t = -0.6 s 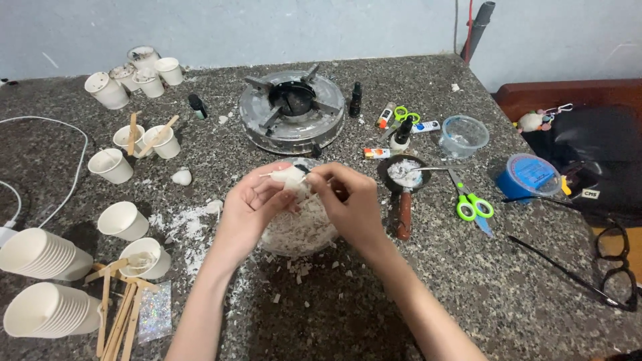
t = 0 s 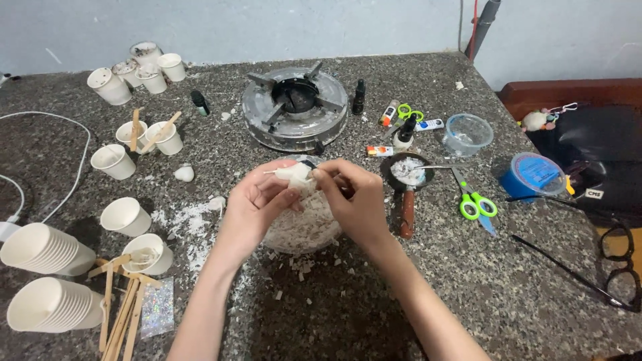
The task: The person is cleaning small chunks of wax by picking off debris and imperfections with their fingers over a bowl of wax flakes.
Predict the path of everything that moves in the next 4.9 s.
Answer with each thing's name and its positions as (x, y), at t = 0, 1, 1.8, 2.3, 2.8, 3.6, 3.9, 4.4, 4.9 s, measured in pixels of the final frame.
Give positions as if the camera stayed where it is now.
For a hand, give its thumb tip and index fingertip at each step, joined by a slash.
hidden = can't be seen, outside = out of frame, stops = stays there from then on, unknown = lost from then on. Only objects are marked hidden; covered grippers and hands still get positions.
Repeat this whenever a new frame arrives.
white wax chunk with wick: (298, 179) (296, 176) (294, 179) (294, 180) (293, 179) (297, 179) (295, 179) (293, 177) (279, 177)
small dark metal blade: (311, 166) (310, 168) (302, 175) (304, 174) (301, 178) (311, 167) (309, 169) (303, 179) (317, 180)
left hand: (296, 196)/(294, 163) (294, 193)/(291, 161) (295, 190)/(291, 158) (296, 195)/(294, 162) (296, 195)/(292, 162) (295, 191)/(293, 160) (296, 194)/(293, 161) (294, 193)/(292, 161) (280, 183)/(272, 147)
right hand: (315, 168)/(314, 180) (311, 172)/(312, 182) (305, 179)/(305, 190) (307, 177)/(306, 190) (306, 182)/(304, 192) (314, 171)/(312, 183) (312, 172)/(311, 184) (303, 182)/(302, 193) (309, 178)/(314, 182)

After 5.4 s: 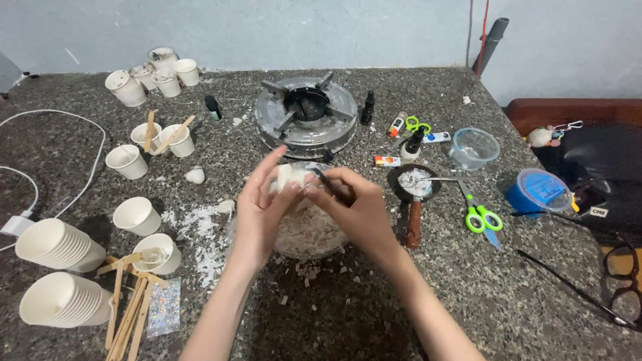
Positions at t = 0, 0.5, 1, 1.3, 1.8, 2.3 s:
white wax chunk with wick: (292, 179) (305, 183) (295, 181) stops
small dark metal blade: (325, 180) (330, 166) (305, 186) stops
left hand: (295, 185)/(285, 151) (313, 197)/(309, 173) (298, 193)/(289, 170) stops
right hand: (299, 193)/(312, 188) (329, 166)/(321, 180) (307, 192)/(302, 177) (310, 188)/(304, 173) (309, 196)/(301, 173) (309, 194)/(302, 174)

